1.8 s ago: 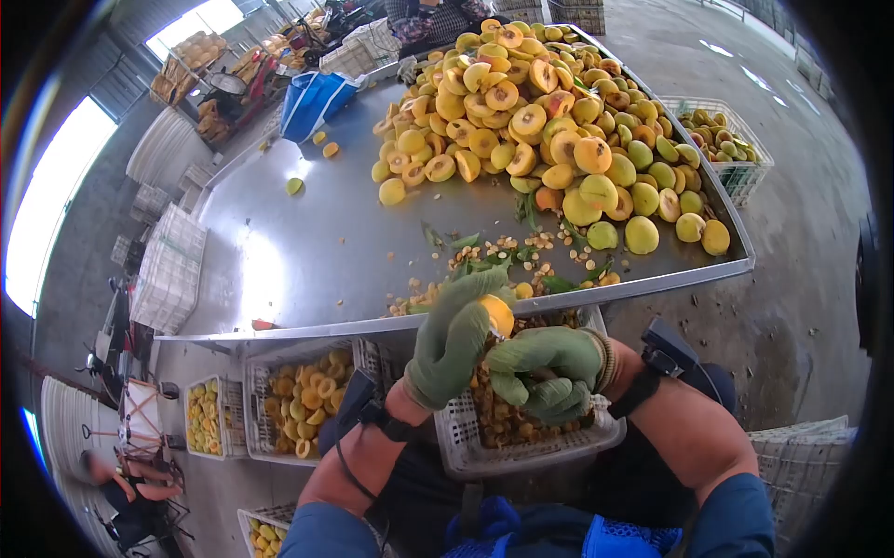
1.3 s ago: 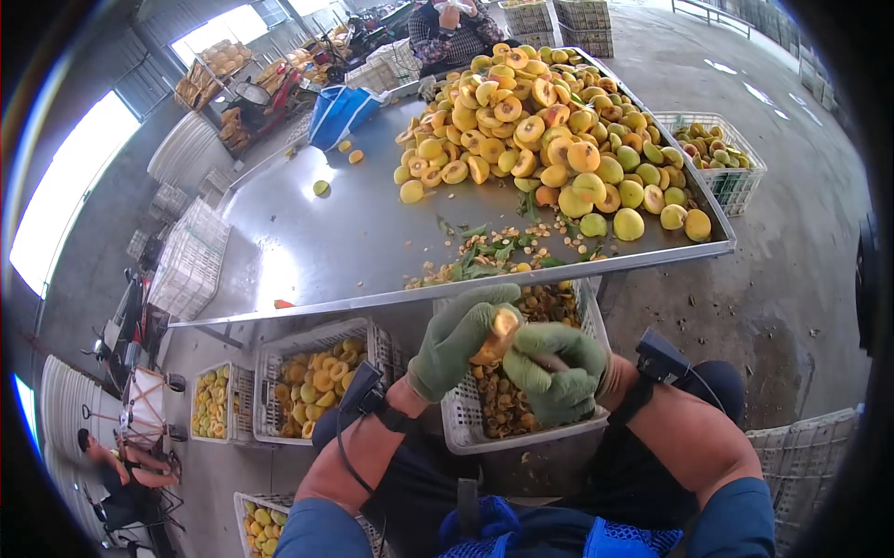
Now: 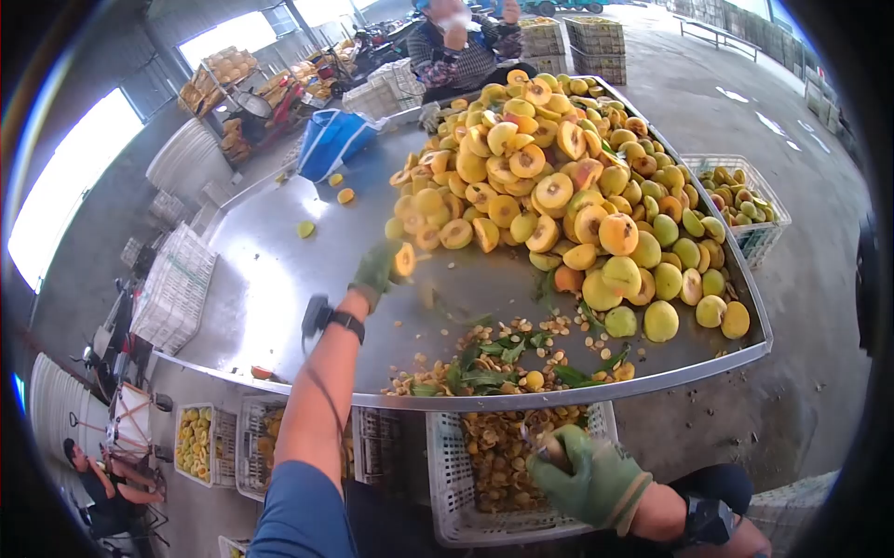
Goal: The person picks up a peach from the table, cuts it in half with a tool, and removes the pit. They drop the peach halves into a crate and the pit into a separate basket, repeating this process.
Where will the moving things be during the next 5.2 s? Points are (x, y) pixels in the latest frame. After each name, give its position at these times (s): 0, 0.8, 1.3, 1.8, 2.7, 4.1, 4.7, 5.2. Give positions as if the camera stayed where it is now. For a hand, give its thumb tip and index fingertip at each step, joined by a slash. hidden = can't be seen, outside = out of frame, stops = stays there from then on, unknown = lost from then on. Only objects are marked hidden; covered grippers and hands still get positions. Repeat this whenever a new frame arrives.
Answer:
metal pitting knife: (545, 446) (522, 406) (512, 424) (504, 429) (508, 430) (516, 431) (512, 438) (542, 410)
yellow peach half: (402, 259) (503, 398) (503, 415) (502, 411) (510, 419) (516, 422) (512, 419) (487, 407)
left hand: (399, 242)/(406, 249) (483, 376)/(514, 370) (492, 394)/(506, 379) (484, 398)/(497, 381) (503, 398)/(512, 389) (507, 398)/(518, 390) (502, 402)/(511, 389) (462, 375)/(497, 367)
right hand: (534, 466)/(549, 459) (519, 427)/(535, 412) (509, 439)/(522, 428) (486, 450)/(481, 441) (501, 445)/(502, 440) (511, 452)/(507, 442) (493, 449)/(489, 460) (535, 435)/(545, 419)

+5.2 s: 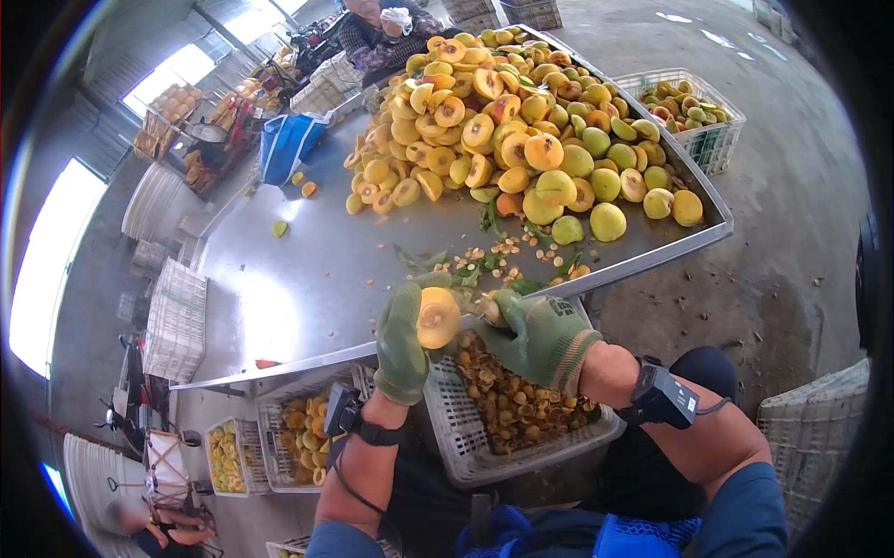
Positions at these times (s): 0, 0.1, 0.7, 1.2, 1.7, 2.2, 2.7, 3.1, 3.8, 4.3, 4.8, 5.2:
metal pitting knife: (486, 310) (480, 323) (473, 326) (469, 328) (467, 332) (473, 337) (475, 336) stops
yellow peach half: (437, 318) (441, 318) (455, 315) (461, 307) (456, 307) (463, 312) (464, 309) (469, 307) (462, 307) (460, 307) (463, 312) (457, 316)
left hand: (405, 290)/(439, 282) (408, 291)/(440, 279) (435, 298)/(452, 283) (443, 296)/(449, 277) (437, 298)/(440, 281) (448, 301)/(451, 284) (450, 297)/(452, 282) (452, 281)/(467, 274) (441, 283)/(455, 280) (434, 282)/(450, 278) (447, 287)/(463, 280) (427, 287)/(457, 267)
right hand: (483, 333)/(494, 320) (478, 342)/(489, 330) (471, 339)/(480, 333) (467, 342)/(475, 335) (455, 352)/(454, 354) (462, 360)/(460, 359) (465, 365)/(458, 370) (478, 339)/(485, 331) (465, 355)/(458, 356) (460, 358)/(446, 360) (462, 359)/(461, 363) (468, 365)/(478, 381)

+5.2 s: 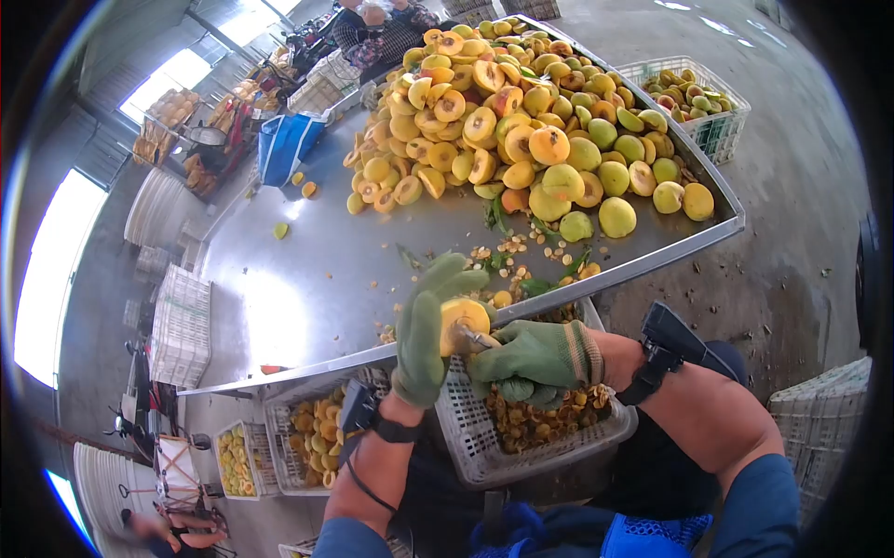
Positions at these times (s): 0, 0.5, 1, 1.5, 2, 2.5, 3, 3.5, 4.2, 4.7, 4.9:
metal pitting knife: (479, 339) (483, 347) (490, 347) (492, 352) (493, 347) (494, 358) (494, 371) (493, 397) (517, 435) (531, 460) (548, 461)
yellow peach half: (464, 325) (472, 328) (485, 327) (490, 327) (485, 323) (492, 331) (491, 340) (475, 357) (342, 428) hidden hidden
left hand: (432, 296)/(463, 272) (443, 310)/(469, 295) (458, 304)/(477, 294) (471, 308)/(492, 299) (471, 315)/(478, 292) (471, 314)/(496, 303) (471, 324)/(499, 308) (496, 366)/(484, 314) (330, 411)/(331, 401) (432, 321)/(421, 297) (575, 212)/(569, 185)
right hand: (477, 377)/(488, 391) (482, 384)/(498, 401) (486, 386)/(485, 387) (498, 374)/(490, 377) (479, 387)/(487, 395) (480, 389)/(487, 397) (485, 412)/(502, 418) (490, 428)/(508, 454) (510, 464)/(533, 448) (536, 493)/(536, 471) (564, 482)/(568, 464)

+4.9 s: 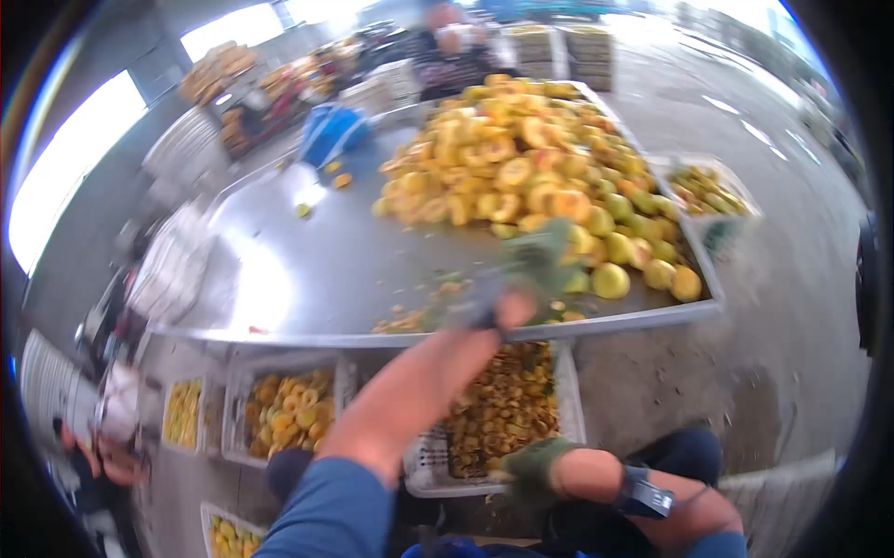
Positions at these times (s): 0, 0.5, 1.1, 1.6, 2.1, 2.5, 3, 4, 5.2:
metal pitting knife: (500, 476) (548, 368) (469, 331) (488, 342) (494, 354) (481, 378) (489, 378) (479, 390) (473, 385)
orange-yellow peach half: (570, 206) (525, 230) (434, 322) (465, 374) (461, 352) (462, 367) (474, 371) (473, 371) (481, 365)
left hand: (576, 263)/(577, 241) (539, 229)/(539, 230) (447, 341)/(437, 291) (455, 341)/(478, 334) (435, 336)/(463, 310) (449, 348)/(471, 336) (460, 350)/(482, 342) (461, 353)/(481, 346) (477, 374)/(489, 346)
right hand: (511, 497)/(516, 484) (547, 380)/(554, 386) (457, 347)/(467, 352) (479, 350)/(496, 343) (477, 371)/(490, 372) (483, 390)/(497, 383) (495, 394)/(506, 382) (482, 412)/(485, 397) (475, 436)/(471, 433)

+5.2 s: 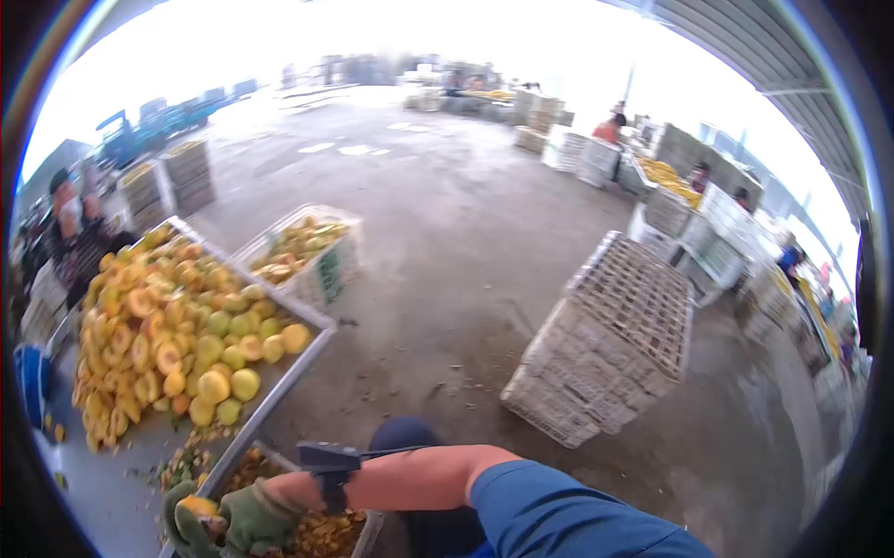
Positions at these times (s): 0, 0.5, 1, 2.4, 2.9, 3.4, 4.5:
metal pitting knife: (214, 525) hidden hidden outside outside outside (256, 547)
orange-yellow peach half: (198, 508) hidden hidden (205, 545) outside (185, 556) hidden
left hand: (201, 515)/(195, 493) (248, 486)/(253, 461) unknown
right hand: (251, 554)/(251, 554) (307, 555)/(302, 551) unknown

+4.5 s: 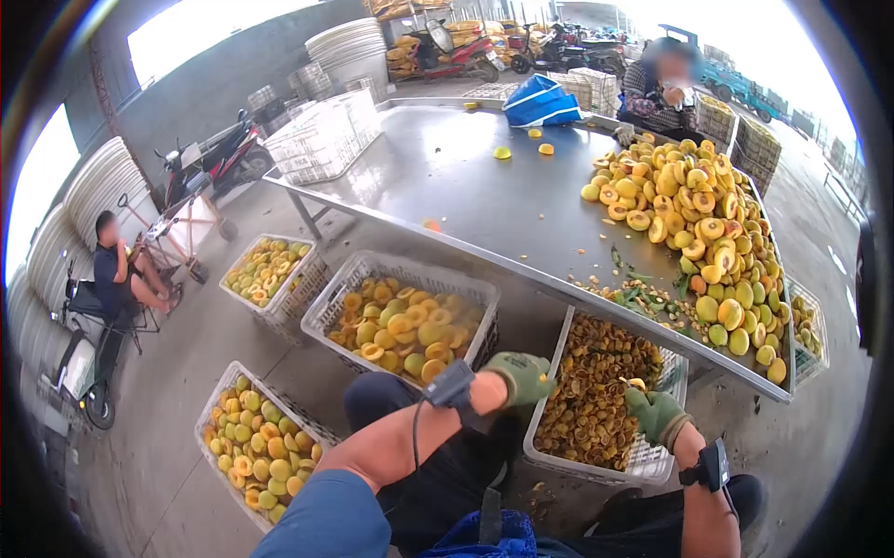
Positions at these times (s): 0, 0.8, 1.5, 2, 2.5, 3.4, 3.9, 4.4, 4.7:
metal pitting knife: (633, 386) (642, 445) (647, 448) (637, 403) (718, 370) (726, 319) (712, 312) stops
orange peach half: hidden hidden hidden hidden hidden (708, 290) (688, 315) (699, 304) (695, 303)
left hand: (553, 379)/(538, 372) (435, 338)/(434, 322) (377, 337)/(376, 333) (461, 301)/(466, 285) (652, 309)/(646, 300) (707, 312)/(713, 294) (694, 299)/(694, 312) (699, 302)/(699, 292) (701, 304)/(703, 298)
right hand: (630, 395)/(636, 415) (634, 456)/(641, 471) (639, 457)/(641, 472) (633, 404)/(629, 416) (708, 390)/(703, 388) (723, 322)/(717, 335) (707, 314)/(708, 322) (702, 315)/(699, 322) (704, 319)/(710, 321)

